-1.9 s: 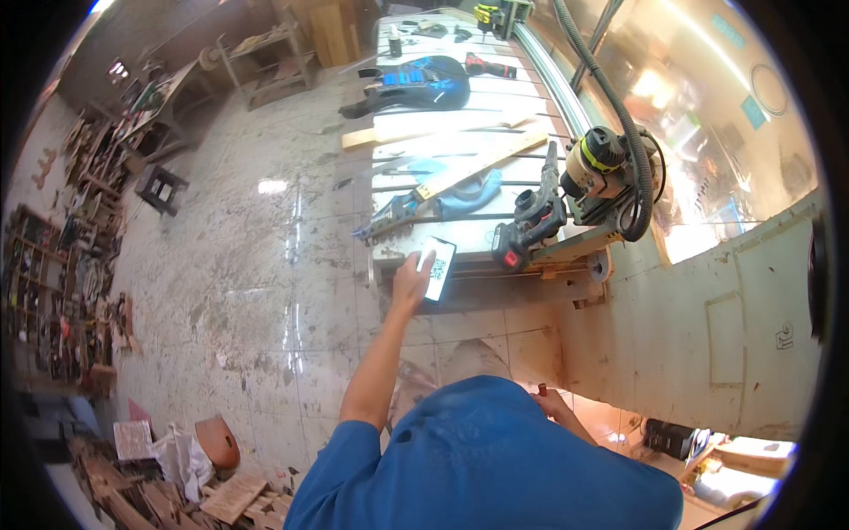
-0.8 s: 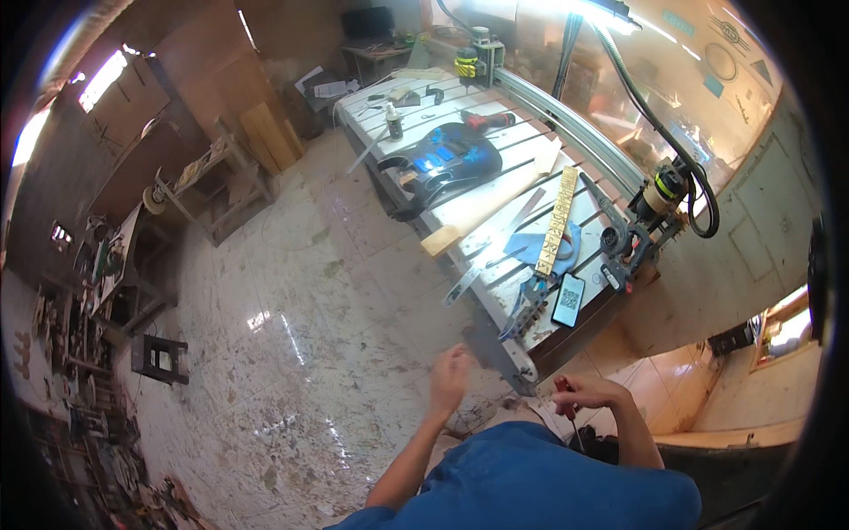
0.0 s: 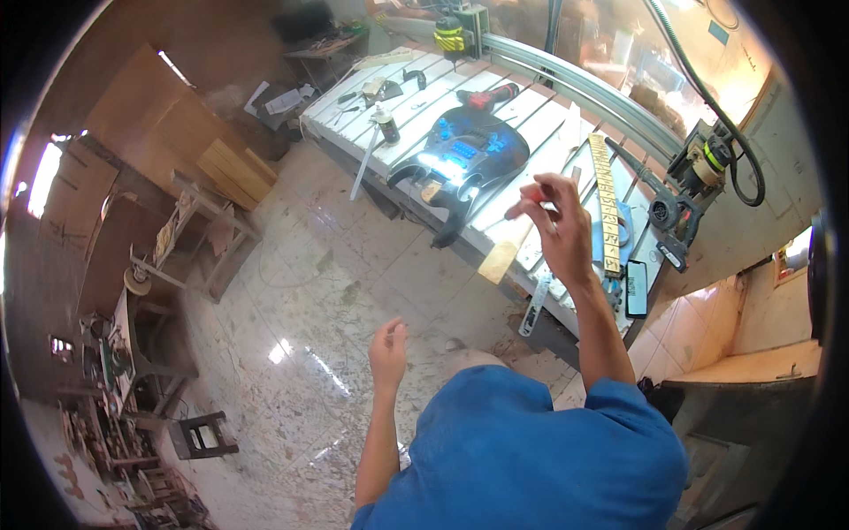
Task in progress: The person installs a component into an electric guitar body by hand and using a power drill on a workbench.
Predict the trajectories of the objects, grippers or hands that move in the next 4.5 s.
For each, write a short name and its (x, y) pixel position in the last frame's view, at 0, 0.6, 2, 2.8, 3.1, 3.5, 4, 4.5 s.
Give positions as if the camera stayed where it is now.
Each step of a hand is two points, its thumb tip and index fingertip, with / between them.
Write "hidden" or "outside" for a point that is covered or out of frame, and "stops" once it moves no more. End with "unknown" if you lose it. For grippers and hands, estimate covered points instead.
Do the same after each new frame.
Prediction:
red-handled screwdriver: (533, 195) (472, 152) (489, 212) (496, 220) (483, 151) (481, 143) (470, 156) (467, 157)
coiled guitar strings: hidden hidden (456, 164) (525, 166) (459, 201) (457, 221) stops
left hand: (399, 326)/(398, 319) (425, 213)/(429, 211) (422, 194)/(425, 203) (528, 167)/(521, 176) (463, 164)/(464, 178) (443, 189)/(448, 193) (451, 206)/(457, 201) (454, 202)/(457, 200)
right hand: (525, 205)/(536, 179) (458, 152)/(476, 143) (479, 194)/(489, 197) (497, 211)/(514, 198) (480, 144)/(486, 144) (480, 135)/(486, 136) (469, 146)/(476, 147) (464, 149)/(471, 152)

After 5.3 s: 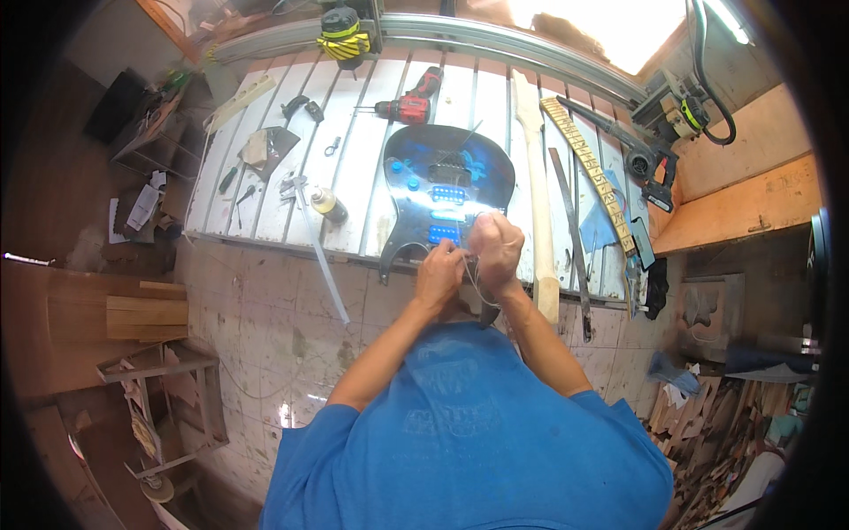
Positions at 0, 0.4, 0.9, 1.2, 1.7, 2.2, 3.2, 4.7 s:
red-handled screwdriver: (483, 235) (476, 217) (474, 229) (480, 242) (483, 243) (485, 243) (487, 240) (478, 237)
left hand: (463, 261)/(466, 255) (472, 260)/(470, 254) (474, 260)/(467, 256) (479, 256)/(473, 251) (484, 247)/(484, 244) (492, 249)/(486, 242) (492, 247)/(484, 243) (482, 250)/(480, 241)
right hand: (482, 217)/(483, 244) (475, 204)/(474, 225) (469, 225)/(487, 220) (483, 241)/(489, 237) (498, 241)/(501, 231) (494, 239)/(503, 229) (501, 236)/(508, 230) (497, 237)/(492, 230)

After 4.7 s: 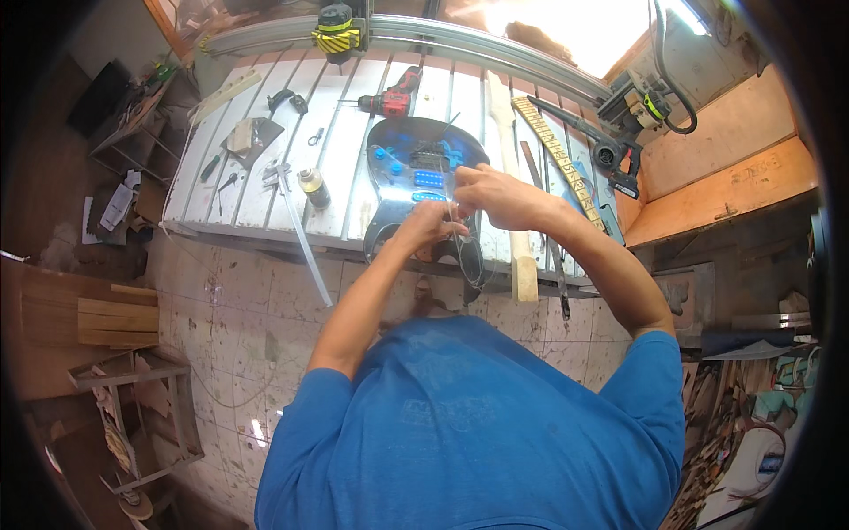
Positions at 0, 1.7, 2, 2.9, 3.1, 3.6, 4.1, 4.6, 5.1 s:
red-handled screwdriver: (460, 209) (547, 168) (524, 193) (502, 211) stops
red cordless drill: (394, 101) (394, 101) (394, 101) (394, 101) (390, 111) (410, 94) (500, 108) (372, 295) (272, 327)
thin drill bit: (348, 102) (348, 102) (348, 102) (348, 102) (344, 109) (359, 78) (405, 102) (320, 150) (262, 194)
left hand: (461, 231)/(458, 224) (436, 245)/(428, 240) (392, 235)/(388, 233) (357, 260)/(354, 263) (346, 287)/(344, 288) (340, 233)/(336, 232) (332, 225)/(326, 224) (271, 260)/(318, 251) (216, 253)/(226, 285)
right hand: (478, 210)/(473, 204) (553, 180)/(549, 172) (525, 205)/(527, 192) (412, 92)/(392, 82) (400, 103)/(380, 100) (427, 94)/(407, 83) (498, 148)/(490, 132) (362, 325)/(372, 281) (274, 336)/(267, 296)

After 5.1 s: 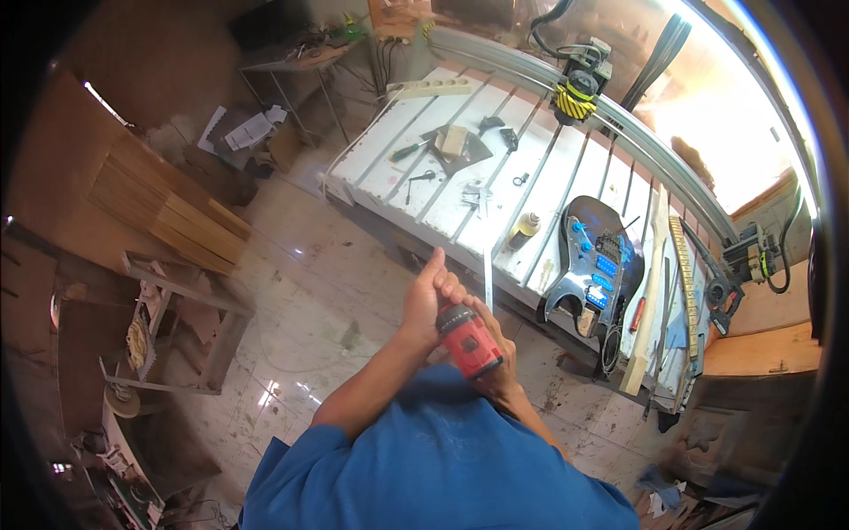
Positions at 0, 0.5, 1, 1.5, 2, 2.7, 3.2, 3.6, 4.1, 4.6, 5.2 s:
red cordless drill: (470, 343) (480, 308) (475, 291) (471, 283) (477, 283) (486, 283) (481, 277) (482, 277) (481, 272) (479, 279) (467, 269)
thin drill bit: (481, 211) (414, 218) (416, 209) (417, 201) (417, 201) (417, 201) (417, 201) (417, 201) (417, 201) (417, 201) (435, 184)
left hand: (435, 247)/(435, 283) (421, 225)/(430, 232) (429, 197)/(422, 197) (424, 187)/(412, 190) (441, 196)/(434, 192) (438, 250)/(442, 248) (425, 174)/(429, 169) (416, 186)/(418, 181) (438, 212)/(436, 211) (408, 211)/(402, 211) (431, 178)/(431, 181)
right hand: (453, 349)/(470, 311) (457, 321)/(480, 284) (449, 297)/(488, 274) (443, 285)/(483, 271) (452, 282)/(469, 278) (460, 292)/(480, 284) (458, 290)/(482, 279) (459, 290)/(483, 281) (460, 285)/(480, 278) (453, 285)/(470, 279) (436, 273)/(451, 260)

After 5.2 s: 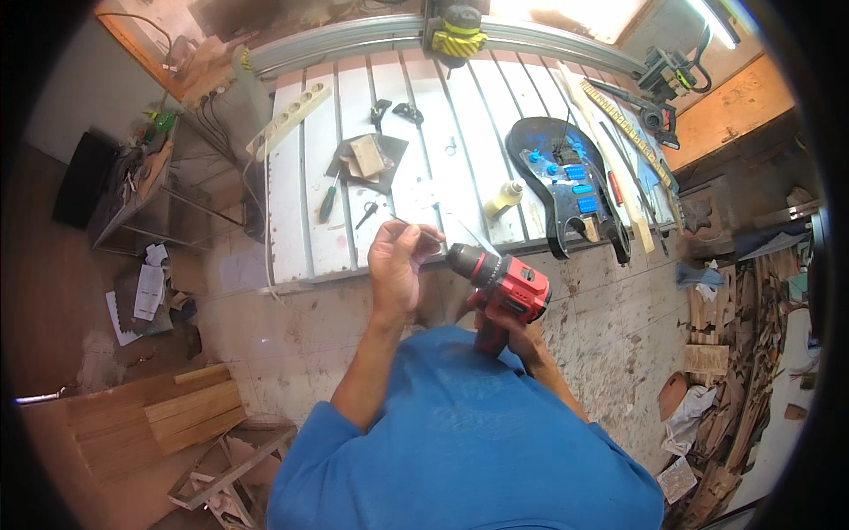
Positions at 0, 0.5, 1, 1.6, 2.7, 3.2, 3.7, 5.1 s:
red cordless drill: (511, 286) (534, 282) (533, 279) (536, 280) (519, 276) (496, 292) (508, 305) (632, 183)
thin drill bit: (414, 228) (449, 231) (456, 231) (460, 225) (448, 218) (449, 226) (449, 235) (602, 191)
left hand: (409, 227)/(410, 228) (448, 229)/(447, 228) (449, 227)/(453, 225) (458, 227)/(464, 224) (463, 232)/(472, 226) (449, 236)/(466, 242) (489, 248)/(504, 263) (569, 201)/(582, 190)
right hand: (486, 309)/(482, 284) (508, 306)/(489, 289) (510, 302)/(493, 280) (515, 298)/(495, 287) (487, 304)/(491, 284) (468, 307)/(477, 291) (480, 318)/(490, 298) (642, 206)/(638, 199)

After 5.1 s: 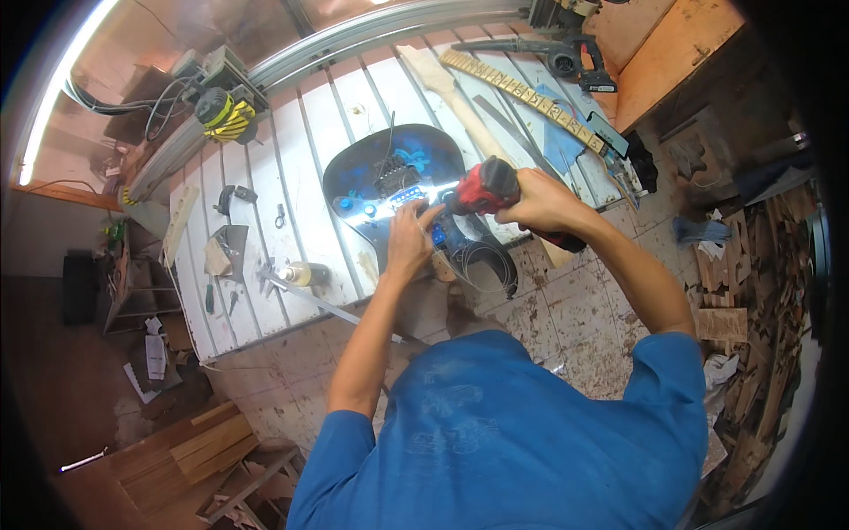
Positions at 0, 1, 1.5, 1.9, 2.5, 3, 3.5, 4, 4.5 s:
red cordless drill: (486, 188) (459, 180) (449, 182) (452, 181) (444, 177) (443, 174) (454, 140) (440, 137) (439, 138)
thin drill bit: (435, 217) hidden hidden hidden hidden hidden hidden (430, 187) (429, 188)
left hand: (424, 227)/(440, 207) (425, 227)/(439, 211) (430, 226)/(438, 212) (436, 224)/(437, 212) (443, 220)/(434, 211) (442, 216)/(435, 210) stops
right hand: (504, 220)/(508, 205) (482, 206)/(487, 194) (468, 206)/(470, 192) (471, 209)/(480, 200) (470, 203)/(474, 196) (469, 201)/(474, 195) (468, 169)/(477, 168) (460, 162)/(467, 156) (456, 160)/(468, 158)

